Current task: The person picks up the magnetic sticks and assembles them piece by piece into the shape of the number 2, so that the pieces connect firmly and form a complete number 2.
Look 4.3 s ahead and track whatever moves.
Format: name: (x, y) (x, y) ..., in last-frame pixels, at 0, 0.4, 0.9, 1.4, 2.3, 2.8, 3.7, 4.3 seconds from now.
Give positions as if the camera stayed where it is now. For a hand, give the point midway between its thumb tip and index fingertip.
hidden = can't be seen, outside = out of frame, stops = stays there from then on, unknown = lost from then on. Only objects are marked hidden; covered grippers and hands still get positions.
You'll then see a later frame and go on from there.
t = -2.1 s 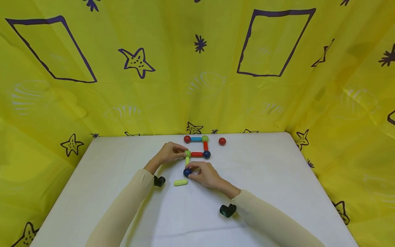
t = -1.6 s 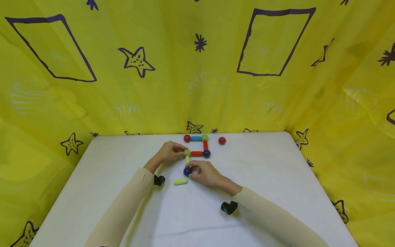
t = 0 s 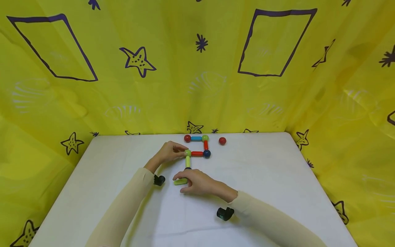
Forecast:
light green magnetic stick: (181, 182) (181, 184) (181, 187) (181, 187) (201, 170) (209, 167) (202, 168) (199, 171)
right hand: (180, 186) (180, 187) (180, 189) (180, 189) (201, 172) (209, 169) (201, 170) (198, 172)

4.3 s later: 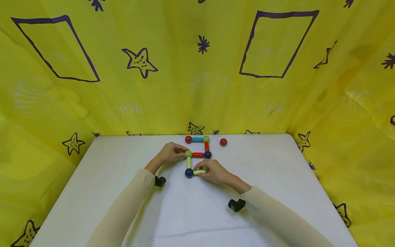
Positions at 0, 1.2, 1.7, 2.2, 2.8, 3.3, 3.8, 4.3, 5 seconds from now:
right hand: (199, 174) (199, 173) (199, 174) (205, 170) (223, 161) (234, 155) (236, 152) (233, 144) (228, 139)

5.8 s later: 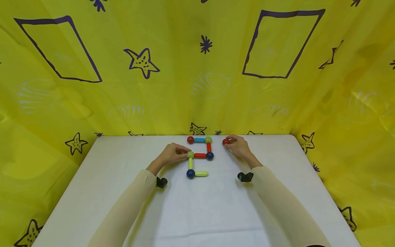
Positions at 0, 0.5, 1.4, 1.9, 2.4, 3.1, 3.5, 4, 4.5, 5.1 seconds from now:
red magnetic ball: (226, 143) (226, 143) (224, 142) (224, 143) (221, 149) (215, 168) (214, 171) stops
right hand: (229, 142) (229, 142) (227, 143) (227, 143) (224, 151) (217, 169) (216, 172) stops

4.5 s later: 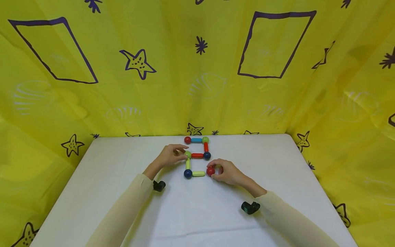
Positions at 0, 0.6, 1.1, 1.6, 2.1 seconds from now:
left hand: (191, 154) (194, 160) (203, 170) (204, 175) (203, 174)

